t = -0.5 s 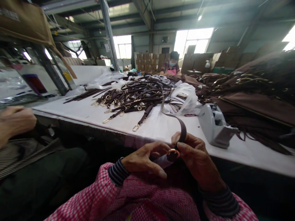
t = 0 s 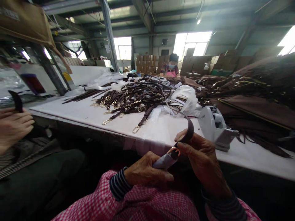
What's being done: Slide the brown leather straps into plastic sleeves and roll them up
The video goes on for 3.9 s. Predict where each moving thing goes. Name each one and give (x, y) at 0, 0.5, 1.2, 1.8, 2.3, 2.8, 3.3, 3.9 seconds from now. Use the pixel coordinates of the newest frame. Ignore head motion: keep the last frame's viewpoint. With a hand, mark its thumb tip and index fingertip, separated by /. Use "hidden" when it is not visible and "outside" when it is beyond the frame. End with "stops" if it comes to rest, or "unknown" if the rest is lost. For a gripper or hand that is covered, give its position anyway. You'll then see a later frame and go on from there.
brown leather strap with gold clasps: (185, 118) (185, 119) (169, 122) (185, 118) (187, 125) (206, 86) (199, 83) (183, 77)
long clear plastic sleeve: (164, 162) (166, 166) (163, 162) (151, 173) (150, 168) (158, 159) (155, 152) (140, 153)
left hand: (174, 181)/(162, 181) (181, 181)/(168, 187) (182, 169)/(167, 183) (162, 153)/(162, 161) (155, 152)/(157, 157) (167, 118)/(169, 134) (169, 101)/(168, 116) (159, 91)/(160, 107)
right hand: (177, 144)/(178, 142) (177, 149)/(178, 148) (168, 153)/(167, 156) (180, 131)/(179, 134) (161, 157)/(160, 158) (191, 88)/(190, 92) (219, 38)/(193, 57) (223, 20)/(187, 50)

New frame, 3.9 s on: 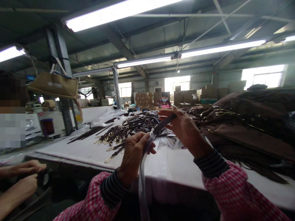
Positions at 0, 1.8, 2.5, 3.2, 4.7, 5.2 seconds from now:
brown leather strap with gold clasps: (164, 124) (144, 114) (143, 115) (132, 114) (152, 136) (150, 140)
long clear plastic sleeve: (142, 181) (134, 152) (122, 177) (128, 151) (152, 146) (150, 146)
left hand: (151, 133)/(154, 142) (139, 115)/(141, 123) (132, 118)/(128, 130) (137, 80)/(139, 86) (162, 76)/(165, 80) (161, 75)/(157, 80)
right hand: (174, 101)/(163, 110) (147, 97)/(140, 108) (159, 90)/(151, 101) (134, 50)/(128, 75) (161, 41)/(145, 72) (155, 72)/(145, 85)

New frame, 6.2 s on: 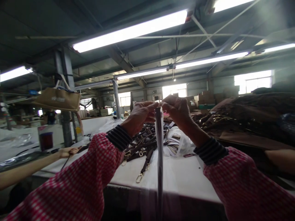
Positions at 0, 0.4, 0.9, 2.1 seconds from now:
brown leather strap with gold clasps: (160, 157) (159, 156) (169, 164) outside
long clear plastic sleeve: (160, 163) (159, 160) (169, 166) outside
left hand: (160, 103)/(162, 107) (159, 99)/(158, 104) (164, 113)/(163, 114) outside
right hand: (161, 103)/(162, 108) (160, 119)/(155, 124) (165, 130)/(159, 137) outside/(189, 217)

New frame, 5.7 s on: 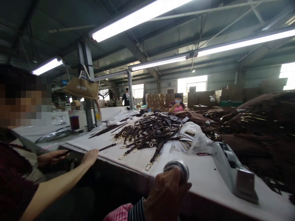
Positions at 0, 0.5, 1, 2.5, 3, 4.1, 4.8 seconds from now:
brown leather strap with gold clasps: (176, 170) (173, 212) (175, 172) (189, 169) (190, 170) (185, 166) (178, 162)
long clear plastic sleeve: (176, 169) (180, 211) (178, 173) (189, 169) (190, 170) (185, 166) (178, 162)
left hand: (189, 184)/(184, 185) outside (181, 156)/(193, 173) (187, 184)/(185, 177) (191, 182)/(193, 180) (187, 175)/(184, 173) (176, 170)/(176, 169)

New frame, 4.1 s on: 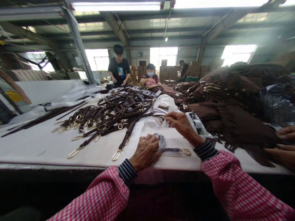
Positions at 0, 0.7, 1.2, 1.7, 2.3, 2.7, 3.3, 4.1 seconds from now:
brown leather strap with gold clasps: (159, 143) (152, 142) (150, 144) (148, 146) (152, 148) (167, 145) (173, 140) (170, 141)
long clear plastic sleeve: (159, 143) (152, 142) (150, 144) (148, 146) (152, 148) (167, 145) (173, 140) (170, 141)
white paper strip: hidden (159, 117) (167, 126) (167, 157) (165, 161) (174, 151) (170, 146) (172, 145)
left hand: (161, 151)/(158, 150) (150, 150)/(150, 150) unknown
right hand: (167, 118)/(164, 119) (158, 121)/(161, 121) (173, 126)/(176, 131) (194, 183)/(180, 178) (185, 179)/(175, 177) (182, 155)/(183, 157) (178, 157)/(173, 157) (177, 149)/(173, 152)

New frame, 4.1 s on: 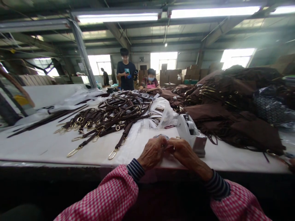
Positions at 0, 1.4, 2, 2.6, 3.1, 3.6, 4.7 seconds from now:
white paper strip: (165, 145) (162, 138) (163, 141) (164, 144) (169, 149) (163, 149) (162, 149)
left hand: (164, 147)/(166, 146) (166, 148)/(165, 149) (162, 148)/(163, 151) (165, 148)/(163, 153) (167, 151)/(167, 152) (164, 150)/(164, 152) (165, 151)/(164, 151)
right hand: (170, 149)/(166, 151) (166, 142)/(164, 142) (169, 150)/(164, 151) (168, 143)/(168, 152) (177, 157)/(175, 157) (165, 147)/(162, 148) (163, 146)/(164, 149)

